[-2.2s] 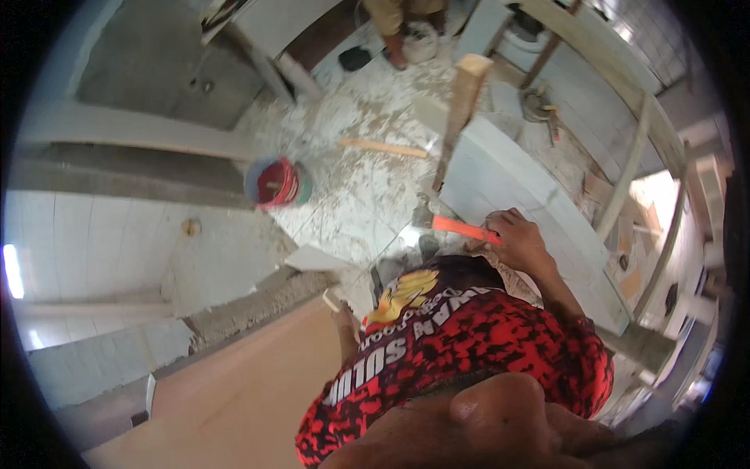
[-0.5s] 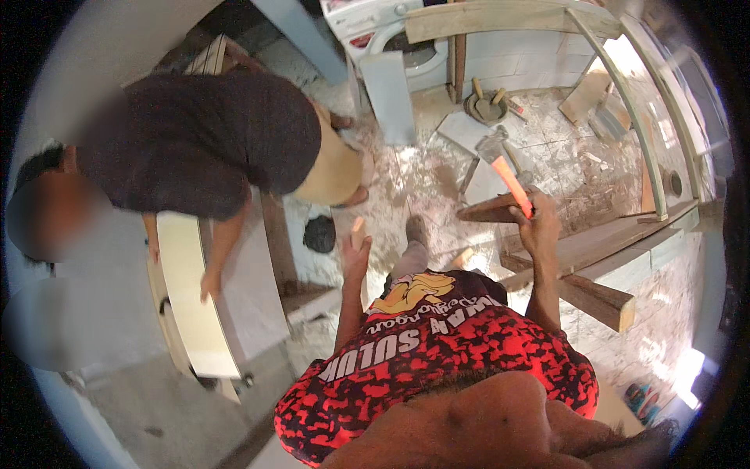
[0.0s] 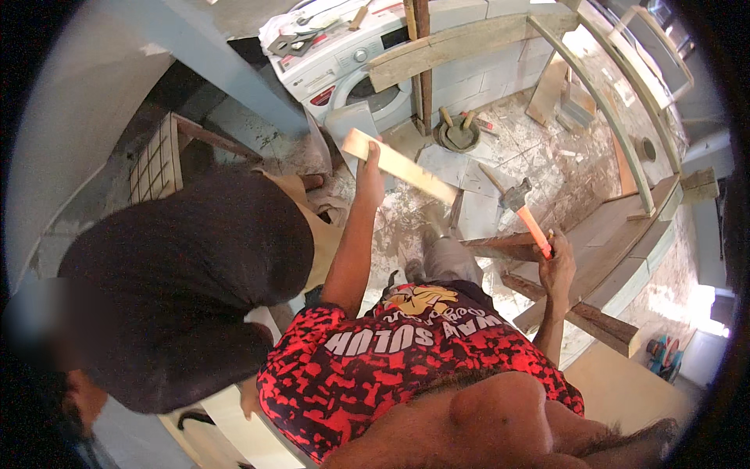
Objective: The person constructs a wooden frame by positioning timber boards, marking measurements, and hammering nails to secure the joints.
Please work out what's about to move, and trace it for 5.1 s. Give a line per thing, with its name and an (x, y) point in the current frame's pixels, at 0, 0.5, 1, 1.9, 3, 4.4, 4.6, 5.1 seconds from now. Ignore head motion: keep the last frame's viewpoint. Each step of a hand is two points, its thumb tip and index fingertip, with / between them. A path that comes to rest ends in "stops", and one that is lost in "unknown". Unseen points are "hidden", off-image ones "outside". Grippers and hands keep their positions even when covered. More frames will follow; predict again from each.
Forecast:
orange-handled claw hammer: (529, 218) (509, 97) (573, 106) (597, 157) (543, 211) (486, 33) (471, 3) outside
short pale wooden board: (401, 166) (423, 69) (435, 68) (442, 87) (460, 105) (453, 35) (450, 17) (447, 13)
long dark brown timber: (504, 246) (513, 156) (532, 158) (545, 127) (529, 154) (505, 102) stops
left hand: (372, 144)/(381, 139) (359, 59)/(373, 65) (376, 49)/(386, 63) (391, 61)/(401, 76) (428, 75)/(436, 81) (432, 39)/(427, 33) (426, 24)/(421, 20) (424, 22)/(416, 12)
right hand: (540, 248)/(550, 238) (532, 127)/(537, 114) (573, 123)/(586, 114) (576, 150)/(580, 159) (537, 202)/(536, 207) (480, 40)/(483, 37) (473, 14)/(475, 9) (463, 6)/(464, 1)

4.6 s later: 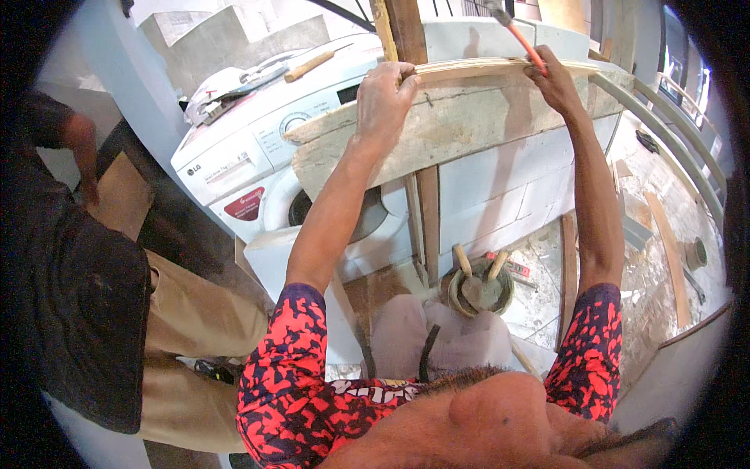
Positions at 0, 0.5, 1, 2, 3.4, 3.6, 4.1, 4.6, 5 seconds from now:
orange-handled claw hammer: (524, 42) (502, 35) (545, 229) hidden hidden hidden hidden hidden (506, 396)
short pale wooden board: (480, 68) (473, 62) (404, 50) hidden (493, 51) (489, 56) (499, 55) (451, 48) (447, 39)
small metal nail: hidden hidden hidden hidden hidden (488, 113) (436, 65) hidden hidden
left hand: (418, 78)/(409, 70) (416, 76)/(399, 54) (412, 62)/(398, 49) (381, 49)/(356, 35) (421, 66)/(412, 45) (418, 74)/(415, 54) (421, 72)/(421, 59) (427, 60)/(418, 55) (434, 55)/(423, 46)
right hand: (527, 68)/(532, 58) (506, 53)/(508, 42) (538, 244)/(544, 245) (495, 347)/(496, 345) (532, 237)/(534, 231) (480, 112)/(483, 108) (444, 74)/(447, 66) (475, 199)/(478, 187) (550, 364)/(554, 362)

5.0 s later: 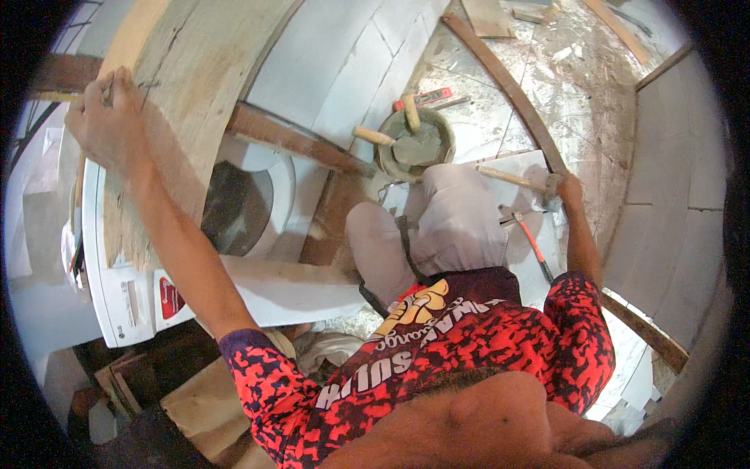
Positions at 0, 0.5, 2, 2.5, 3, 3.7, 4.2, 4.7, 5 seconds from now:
short pale wooden board: (137, 29) outside outside outside outside outside outside hidden hidden
left hand: (123, 71)/(109, 79) (125, 71)/(114, 79) (39, 151)/(52, 140) unknown
right hand: (553, 179)/(555, 173) (504, 170)/(510, 170) (557, 315)/(558, 303) (575, 436)/(577, 427) outside outside unknown

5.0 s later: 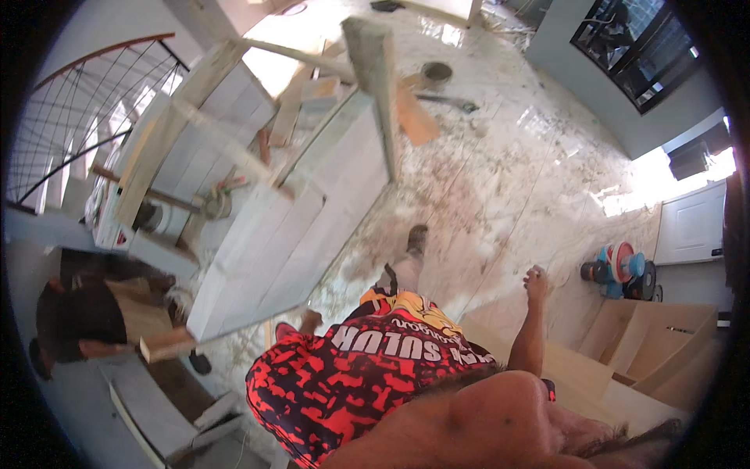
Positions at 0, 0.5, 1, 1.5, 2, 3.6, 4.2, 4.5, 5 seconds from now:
left hand: (324, 311)/(319, 308) (425, 106)/(426, 108) (432, 59)/(431, 62) (392, 47)/(393, 51) (324, 25)/(324, 27) (376, 2)/(382, 3) outside outside outside
right hand: (530, 273)/(532, 267) (514, 248)/(514, 251) (530, 73)/(530, 76) (445, 19)/(447, 21) (407, 9)/(405, 9) outside outside outside outside/(381, 2)

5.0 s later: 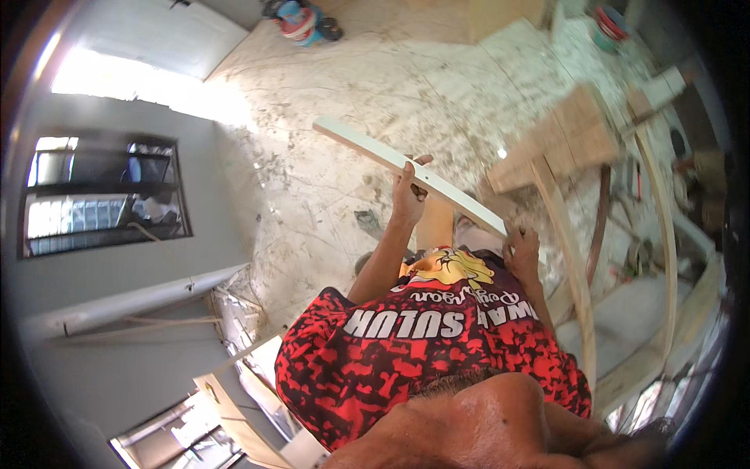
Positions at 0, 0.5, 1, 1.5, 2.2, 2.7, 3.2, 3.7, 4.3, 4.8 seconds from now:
long pale wooden board: (412, 172) (369, 156) (553, 59) (585, 75) (538, 59) (579, 20) outside hidden hidden hidden
left hand: (406, 162)/(414, 155) (352, 155)/(369, 139) (519, 90)/(517, 84) (539, 110)/(537, 105) (503, 87)/(510, 98) (524, 54)/(528, 62) (537, 22)/(543, 33) (617, 14)/(612, 17) (675, 50)/(676, 54) unknown
right hand: (509, 244)/(511, 223) (463, 217)/(465, 195) (558, 112)/(557, 107) (573, 96)/(573, 91) (537, 104)/(538, 85) (565, 62)/(563, 54) (594, 30)/(595, 29) (642, 15)/(648, 22) (676, 58)/(683, 70) unknown

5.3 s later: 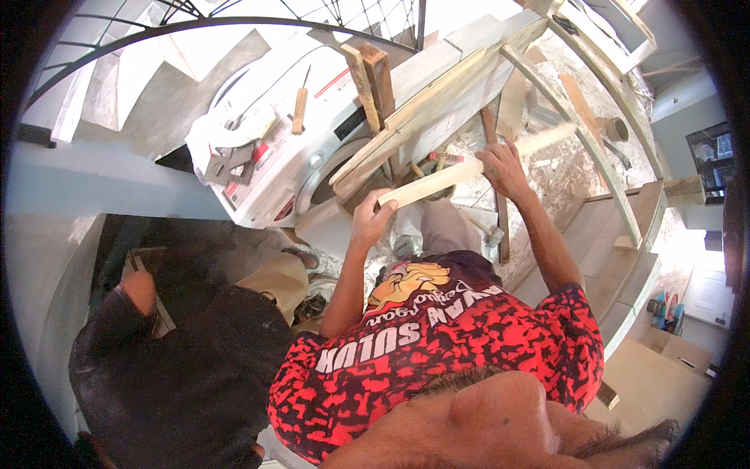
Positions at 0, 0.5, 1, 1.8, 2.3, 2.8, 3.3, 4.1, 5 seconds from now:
short pale wooden board: (431, 91) (431, 91) (448, 108) (475, 136) (473, 138) (475, 130) (480, 138) (447, 117) (447, 121)
long pale wooden board: (475, 168) (478, 61) (479, 44) (487, 50) (489, 55) (471, 58) (468, 60) (476, 46) (470, 45)
left hand: (395, 202)/(391, 192) (418, 112)/(412, 110) (428, 81)/(418, 86) (424, 79)/(417, 84) (427, 104)/(417, 102) (417, 112)/(406, 109) (406, 110)/(394, 108) (414, 96)/(404, 89) (413, 95)/(401, 91)
right hand: (487, 170)/(479, 155) (495, 61)/(500, 60) (497, 33)/(498, 35) (516, 53)/(517, 50) (519, 40)/(511, 46) (506, 38)/(492, 46) (501, 43)/(488, 54) (497, 22)/(498, 36) (497, 25)/(489, 34)

